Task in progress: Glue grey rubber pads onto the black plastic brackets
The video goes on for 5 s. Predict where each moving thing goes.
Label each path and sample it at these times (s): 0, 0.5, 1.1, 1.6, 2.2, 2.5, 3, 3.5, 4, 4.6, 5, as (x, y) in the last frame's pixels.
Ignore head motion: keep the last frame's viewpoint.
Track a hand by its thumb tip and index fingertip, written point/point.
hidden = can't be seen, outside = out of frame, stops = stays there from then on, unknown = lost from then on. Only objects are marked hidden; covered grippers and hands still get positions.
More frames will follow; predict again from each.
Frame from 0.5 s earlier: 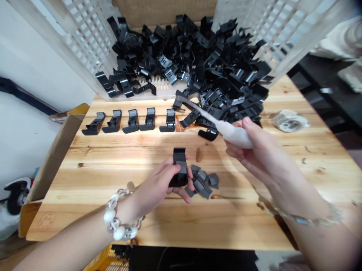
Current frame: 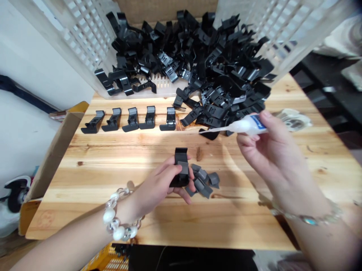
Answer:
white glue bottle with long nozzle: (252, 125) (265, 132) (264, 132) (264, 132) (264, 132) (266, 132) (266, 133) (266, 134) (254, 126) (216, 153) (216, 157)
black plastic bracket: (180, 167) (183, 169) (185, 172) (185, 171) (185, 171) (185, 172) (184, 173) (184, 173) (183, 171) (185, 169) (186, 168)
grey rubber pad: (183, 168) (185, 171) (187, 173) (188, 173) (188, 173) (188, 173) (187, 173) (187, 173) (186, 171) (190, 168) (189, 168)
left hand: (183, 164)/(192, 159) (187, 167)/(196, 165) (187, 170)/(198, 166) (188, 170)/(198, 166) (189, 170)/(199, 167) (188, 170)/(199, 167) (187, 170)/(199, 171) (188, 170)/(200, 171) (186, 168)/(196, 165) (192, 167)/(197, 168) (193, 167)/(195, 172)
right hand: (256, 112)/(265, 121) (256, 128)/(272, 122) (251, 129)/(269, 122) (251, 130)/(269, 122) (251, 130)/(268, 123) (252, 132)/(272, 124) (252, 132)/(269, 125) (253, 132)/(272, 125) (255, 115)/(264, 125) (197, 174)/(206, 165) (193, 172)/(196, 167)

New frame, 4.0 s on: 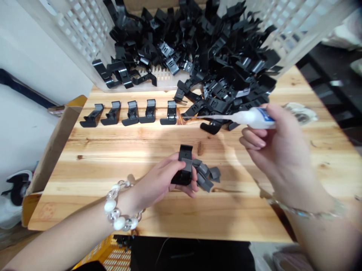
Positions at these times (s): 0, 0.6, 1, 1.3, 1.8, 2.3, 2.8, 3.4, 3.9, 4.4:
white glue bottle with long nozzle: (258, 118) (218, 147) (218, 151) (215, 152) (212, 157) (213, 156) (213, 155) (217, 152) (217, 153) (215, 153)
black plastic bracket: (184, 165) (185, 162) (187, 161) (186, 160) (186, 160) (188, 162) (186, 162) (188, 164) (190, 169) (191, 170)
grey rubber pad: (187, 165) (190, 162) (191, 159) (191, 160) (190, 163) (192, 163) (192, 165) (194, 163) (192, 159) (190, 159)
left hand: (186, 162)/(197, 159) (193, 161)/(198, 162) (194, 160)/(196, 166) (194, 160)/(194, 164) (196, 164)/(194, 164) (198, 166)/(197, 162) (198, 167)/(196, 162) (198, 170)/(198, 165) (200, 173)/(200, 170) (200, 174)/(200, 170)
right hand: (260, 106)/(268, 117) (198, 167)/(208, 159) (193, 166)/(197, 160) (190, 167)/(198, 163) (192, 171)/(196, 166) (194, 171)/(197, 165) (194, 170)/(198, 164) (194, 168)/(199, 163) (194, 159)/(197, 158) (194, 158)/(198, 159)

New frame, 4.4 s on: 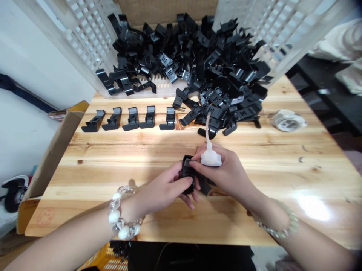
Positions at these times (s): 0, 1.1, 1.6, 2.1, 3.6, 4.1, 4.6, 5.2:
white glue bottle with long nozzle: (211, 157) (211, 152) (211, 153) (219, 147) (259, 123) (243, 126) (225, 142) (212, 157)
black plastic bracket: (188, 174) (190, 174) (190, 174) (187, 172) (82, 152) stops
black plastic bracket: (205, 133) (205, 133) (205, 133) (205, 133) (211, 133) (222, 139) (201, 161) (172, 154)
grey rubber pad: (187, 163) (190, 163) (191, 162) (187, 159) (87, 141) stops
left hand: (197, 178)/(197, 174) (200, 179)/(201, 177) (201, 178)/(204, 174) (190, 167)/(196, 169) (204, 135)/(201, 128) (220, 143)/(215, 144) (202, 159)/(197, 159) (180, 151)/(177, 153)
right hand: (192, 163)/(196, 163) (188, 162)/(200, 157) (188, 162)/(198, 156) (198, 153)/(205, 149) (235, 123)/(244, 123) (225, 131)/(231, 127) (205, 152)/(212, 147) (202, 172)/(200, 162)

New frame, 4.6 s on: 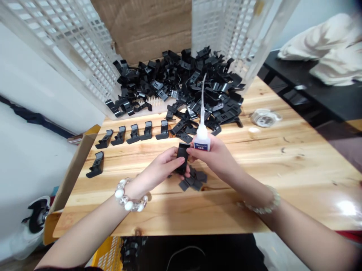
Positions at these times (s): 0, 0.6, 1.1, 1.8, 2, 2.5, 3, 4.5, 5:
white glue bottle with long nozzle: (202, 142) (197, 156) (199, 147) (195, 152) (194, 154) (194, 154) (194, 155) (198, 149) (193, 154)
black plastic bracket: (182, 158) (163, 156) (170, 165) (167, 163) (168, 164) (167, 163) (168, 164) (168, 158) (174, 163)
grey rubber pad: hidden (186, 167) (183, 166) (176, 164) (177, 164) (177, 163) (179, 162) (183, 160) (175, 168)
left hand: (185, 157)/(184, 158) (171, 154)/(170, 156) (181, 166)/(179, 172) (177, 162)/(178, 170) (178, 163)/(179, 169) (179, 163)/(179, 169) (179, 164)/(179, 166) (174, 160)/(178, 156) (180, 172)/(185, 163)
right hand: (187, 152)/(193, 147) (191, 170)/(188, 161) (183, 160)/(193, 155) (180, 165)/(185, 158) (179, 167)/(184, 159) (180, 168)/(185, 158) (180, 168)/(186, 157) (183, 159)/(190, 151) (176, 167)/(186, 157)

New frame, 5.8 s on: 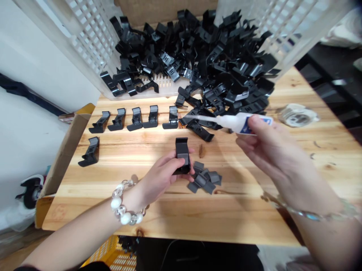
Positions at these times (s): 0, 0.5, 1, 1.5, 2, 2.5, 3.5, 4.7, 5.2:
white glue bottle with long nozzle: (246, 124) (268, 127) (268, 128) (268, 128) (268, 128) (270, 129) (266, 130) (261, 122) (229, 135)
black plastic bracket: (182, 156) (184, 159) (186, 161) (185, 161) (185, 162) (186, 162) (186, 162) (186, 162) (189, 163)
grey rubber pad: (183, 160) (185, 162) (187, 164) (186, 164) (186, 165) (187, 164) (187, 165) (188, 165) (191, 166)
left hand: (186, 158)/(195, 151) (187, 161)/(197, 156) (188, 162)/(199, 159) (189, 162)/(199, 160) (190, 162)/(199, 160) (190, 163)/(199, 161) (191, 163)/(199, 161) (191, 163)/(200, 161) (194, 164)/(200, 162)
right hand: (244, 116)/(250, 126) (258, 119)/(270, 119) (251, 123)/(269, 119) (252, 123)/(268, 119) (250, 124)/(266, 119) (252, 124)/(267, 120) (247, 126)/(263, 121) (260, 108)/(263, 120) (221, 139)/(222, 135)

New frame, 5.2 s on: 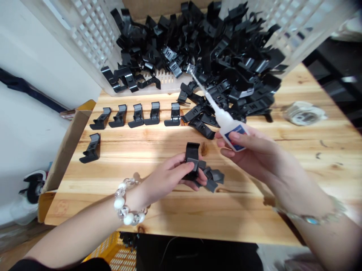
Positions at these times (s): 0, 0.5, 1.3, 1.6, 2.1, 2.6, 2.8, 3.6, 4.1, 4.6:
white glue bottle with long nozzle: (234, 132) (221, 152) (224, 150) (222, 152) (220, 155) (218, 154) (218, 152) (257, 126) (262, 123) (252, 124)
black plastic bracket: (191, 161) (192, 161) (196, 167) (195, 168) (195, 169) (196, 170) (196, 170) (136, 138) (117, 139) (111, 148)
grey rubber pad: (95, 137) (95, 137) (95, 137) (95, 137) (95, 137) (95, 137) (95, 137) (140, 130) (122, 135) (98, 141)
grey rubber pad: (193, 164) (195, 161) (200, 157) (200, 158) (200, 158) (200, 158) (200, 159) hidden hidden (116, 137)
left hand: (197, 162)/(203, 160) (200, 161)/(200, 169) (200, 167)/(202, 171) (200, 168)/(201, 172) (200, 167)/(202, 172) (200, 169)/(202, 173) (200, 170)/(203, 172) (131, 133)/(128, 127) (120, 140)/(115, 134) (186, 134)/(190, 121)
right hand: (225, 137)/(226, 132) (200, 164)/(206, 162) (205, 156)/(207, 156) (205, 157)/(207, 159) (206, 158)/(207, 159) (201, 157)/(207, 158) (200, 157)/(206, 157) (229, 127)/(236, 133) (236, 126)/(243, 133) (229, 127)/(239, 133)

